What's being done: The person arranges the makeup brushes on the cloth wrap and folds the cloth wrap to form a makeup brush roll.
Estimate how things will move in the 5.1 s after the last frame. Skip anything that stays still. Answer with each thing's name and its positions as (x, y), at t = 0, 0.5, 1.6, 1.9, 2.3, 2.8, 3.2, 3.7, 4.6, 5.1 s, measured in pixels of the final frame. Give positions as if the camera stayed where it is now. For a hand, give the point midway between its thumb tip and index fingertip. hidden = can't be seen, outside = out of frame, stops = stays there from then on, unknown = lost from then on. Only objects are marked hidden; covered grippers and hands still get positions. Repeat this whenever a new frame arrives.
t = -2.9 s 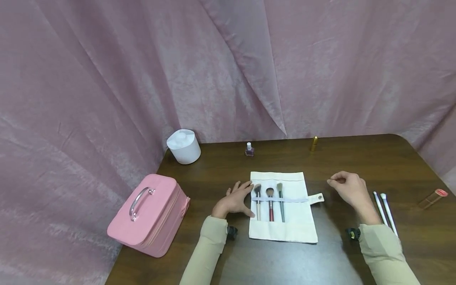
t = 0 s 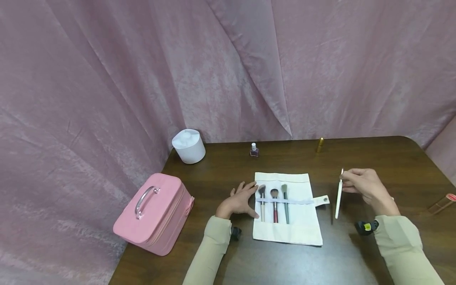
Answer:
thin cream makeup brush: (340, 193) (330, 180) (302, 174) (299, 178) (298, 181) (295, 188) (294, 194) (293, 198) (294, 205) (295, 206)
right hand: (336, 177) (331, 167) (306, 162) (300, 165) (297, 168) (292, 175) (290, 180) (289, 184) (291, 193) (292, 193)

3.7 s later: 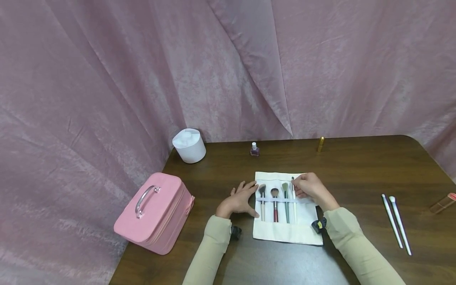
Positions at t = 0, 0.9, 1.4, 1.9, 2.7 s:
right hand: (289, 184) (292, 192) (292, 192) (301, 178) (330, 178)

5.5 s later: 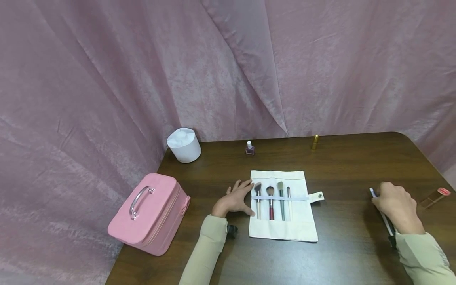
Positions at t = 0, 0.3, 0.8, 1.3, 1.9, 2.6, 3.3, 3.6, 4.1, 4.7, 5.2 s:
thin lavender makeup brush: (383, 215) (375, 206) (368, 193) (353, 180) (328, 169) (305, 170) (298, 177) (297, 181) (296, 186) (296, 193) (297, 199)
right hand: (375, 198) (366, 187) (363, 177) (350, 167) (329, 158) (307, 159) (297, 166) (295, 170) (292, 173) (293, 177) (294, 184)

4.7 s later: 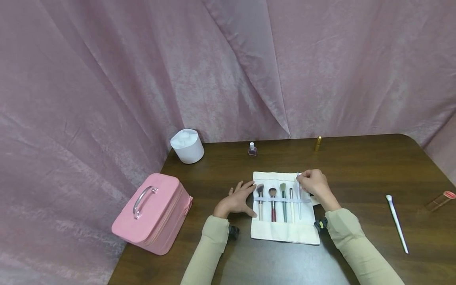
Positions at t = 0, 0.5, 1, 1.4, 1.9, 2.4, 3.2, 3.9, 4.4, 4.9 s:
thin lavender makeup brush: (299, 195) (299, 201) (299, 204) stops
white makeup brush with fluffy white tip: (398, 224) (398, 224) (398, 224) (398, 224) (398, 224) (398, 224) (398, 224) hidden hidden (366, 188)
right hand: (295, 179) (296, 185) (295, 190) (298, 192) (295, 187) (301, 176) (346, 183) (379, 194) unknown

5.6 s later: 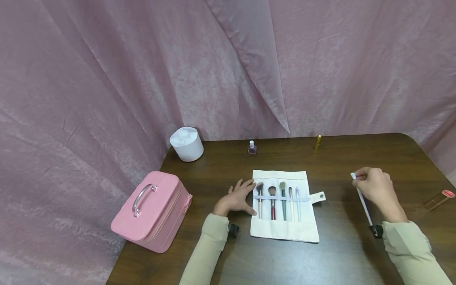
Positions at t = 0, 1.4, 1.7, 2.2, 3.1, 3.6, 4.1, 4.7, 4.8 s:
white makeup brush with fluffy white tip: (363, 201) (321, 171) (314, 168) (309, 175) (304, 187) (305, 195) (305, 199) (304, 202) (304, 202)
right hand: (351, 178) (326, 155) (320, 152) (314, 158) (302, 167) (300, 175) (300, 180) (301, 185) (301, 186)

